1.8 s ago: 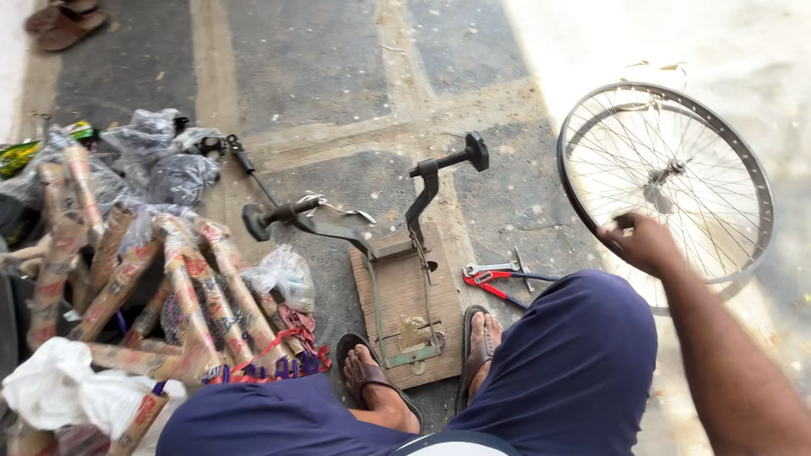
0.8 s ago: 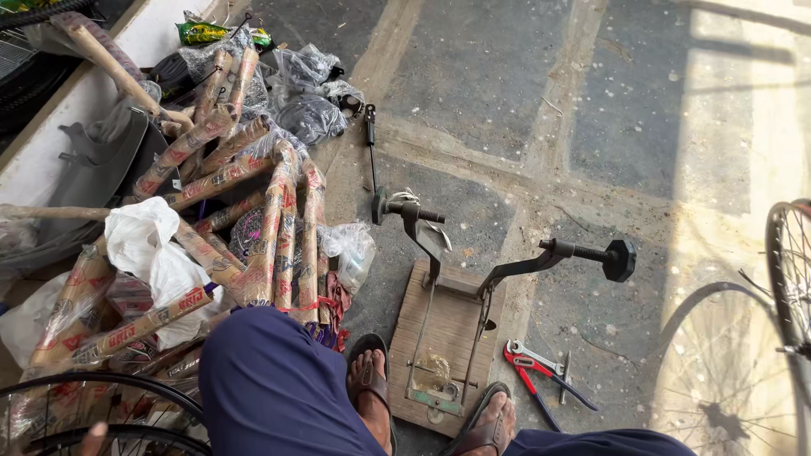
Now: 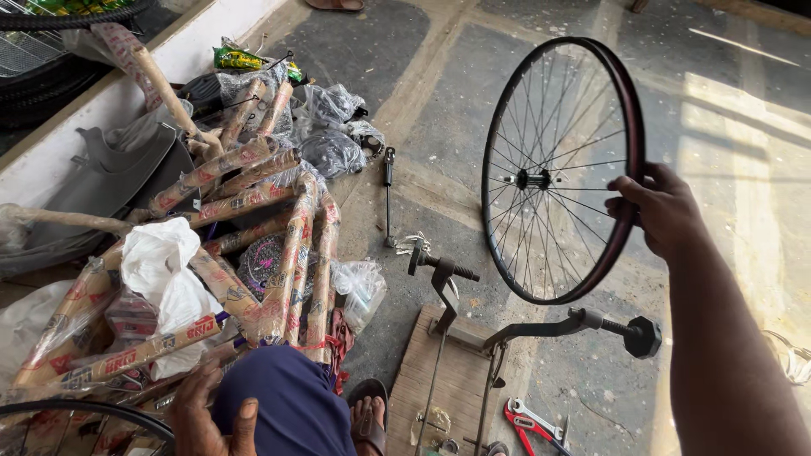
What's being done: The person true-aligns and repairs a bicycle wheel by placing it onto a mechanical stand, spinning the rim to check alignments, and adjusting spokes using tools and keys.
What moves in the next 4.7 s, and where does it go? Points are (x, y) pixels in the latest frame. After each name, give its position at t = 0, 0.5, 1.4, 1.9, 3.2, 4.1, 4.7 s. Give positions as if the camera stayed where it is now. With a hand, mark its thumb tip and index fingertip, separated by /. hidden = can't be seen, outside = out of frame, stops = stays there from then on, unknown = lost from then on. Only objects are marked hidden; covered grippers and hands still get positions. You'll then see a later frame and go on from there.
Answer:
black spoked bicycle wheel: (551, 175) (521, 214) (526, 292) (550, 301) (572, 326) (551, 309) (552, 318)
left hand: (253, 400)/(215, 372) (247, 404)/(208, 383) outside/(520, 410) outside/(549, 452) (496, 308)/(487, 288) (536, 316)/(517, 261) (530, 319)/(515, 266)
right hand: (625, 183)/(626, 177) (501, 268)/(512, 271) (539, 317)/(515, 319) (544, 299)/(531, 302) (551, 336)/(543, 345) (537, 322)/(532, 327) (601, 378)/(605, 349)

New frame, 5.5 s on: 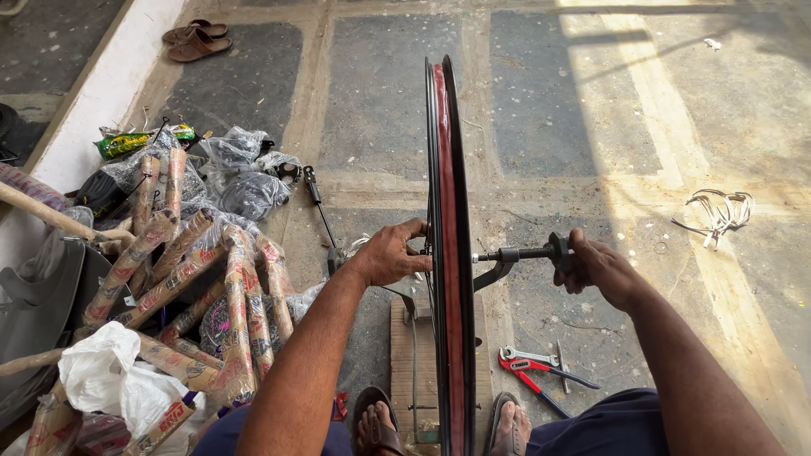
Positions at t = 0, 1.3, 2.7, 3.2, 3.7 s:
black spoked bicycle wheel: (450, 257) (444, 295) hidden hidden (421, 181)
right hand: (567, 245)/(554, 232) (475, 409)/(476, 422) unknown

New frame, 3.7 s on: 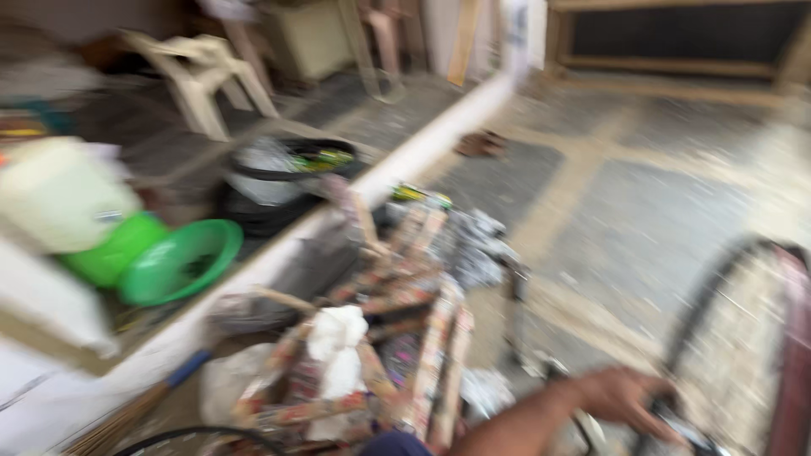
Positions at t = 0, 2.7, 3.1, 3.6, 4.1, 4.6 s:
black spoked bicycle wheel: (735, 367) outside stops
left hand: (680, 442)/(684, 407) (599, 370)/(574, 355) (603, 375)/(578, 347) (602, 388)/(575, 366) stops

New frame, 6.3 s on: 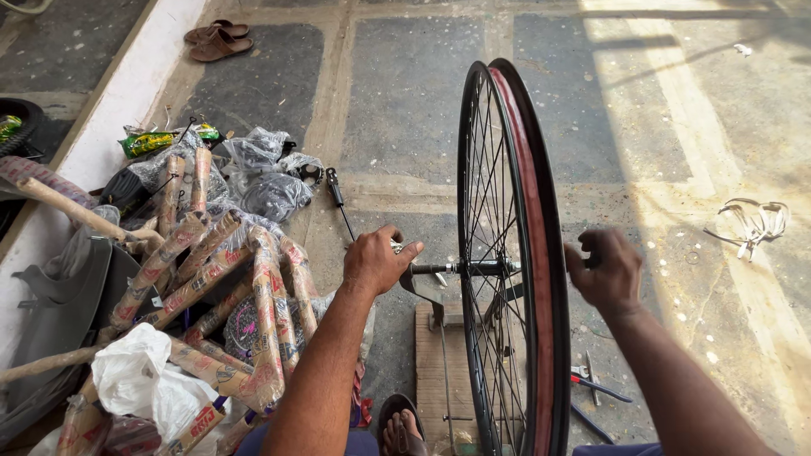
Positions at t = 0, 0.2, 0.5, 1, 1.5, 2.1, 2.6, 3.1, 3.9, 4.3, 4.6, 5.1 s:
left hand: (421, 246)/(397, 241) (420, 245)/(395, 240) (421, 247)/(397, 245) (422, 246)/(398, 243) (421, 249)/(396, 246) (431, 248)/(405, 243) (453, 275)/(431, 252) (460, 285)/(432, 250) (460, 286)/(430, 253) (459, 284)/(430, 250) (460, 282)/(430, 252) (455, 274)/(432, 251)
right hand: (568, 232)/(585, 238) (562, 248)/(572, 252) (567, 241)/(574, 248) (569, 235)/(577, 235) (579, 228)/(590, 237) (569, 240)/(586, 252) (523, 287)/(524, 250) (521, 282)/(524, 243) (514, 284)/(518, 242) (522, 293)/(521, 253) (522, 291)/(527, 257) (527, 292)/(536, 260)

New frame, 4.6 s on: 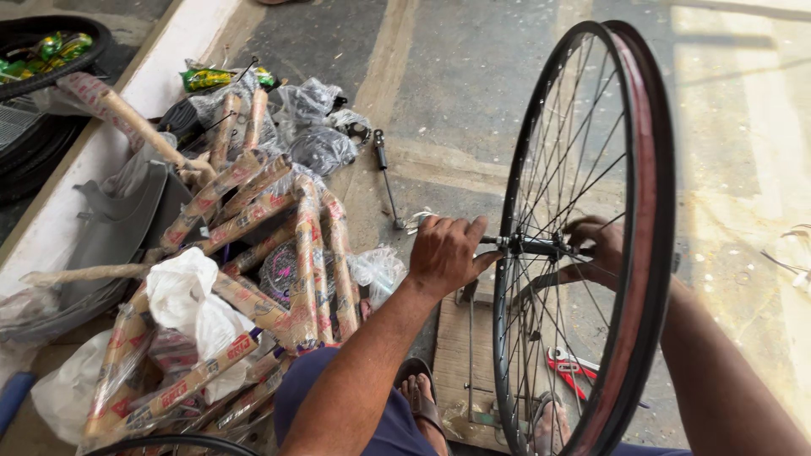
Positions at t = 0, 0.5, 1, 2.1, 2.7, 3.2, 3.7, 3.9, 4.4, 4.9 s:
black spoked bicycle wheel: (573, 246) (570, 249) (572, 248) (569, 253) (566, 255) (597, 293) (596, 283) (595, 277) (592, 276) (589, 270)
left hand: (506, 257)/(479, 223) (503, 248)/(481, 222) (502, 245)/(483, 220) (505, 248)/(500, 239) (515, 242)/(505, 227) (536, 445)/(559, 435) outside/(517, 450) outside/(518, 447) outside/(512, 437) outside/(511, 442)
right hand: (564, 277)/(575, 245) (567, 280)/(583, 250) (557, 273)/(576, 240) (568, 262)/(572, 252) stops

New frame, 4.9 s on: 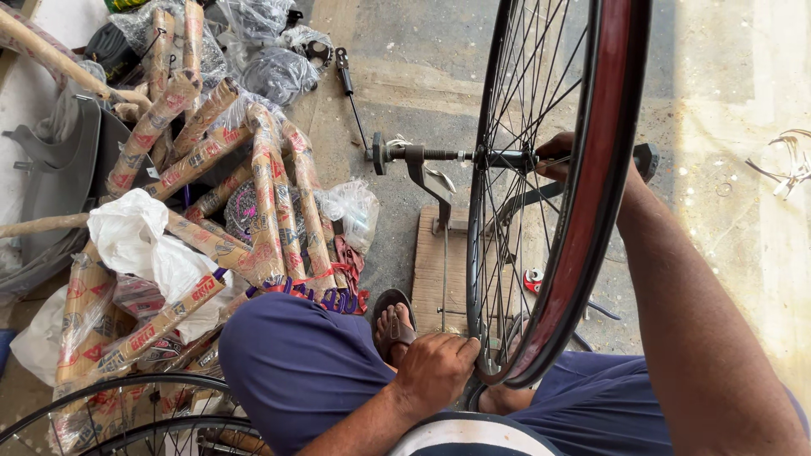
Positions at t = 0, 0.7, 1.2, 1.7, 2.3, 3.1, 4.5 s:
black spoked bicycle wheel: (547, 165) (550, 146) stops
left hand: (474, 361)/(474, 347) (419, 116)/(404, 122) (436, 130)/(409, 131) (432, 127)/(414, 138) (428, 135)/(405, 130) (428, 112)/(414, 106) (432, 107)/(409, 106)
right hand: (536, 169)/(540, 152) (635, 116)/(619, 140) (608, 130)/(611, 141) (598, 137)/(611, 143) (604, 137)/(614, 141) (600, 124)/(616, 130) (586, 128)/(600, 138)

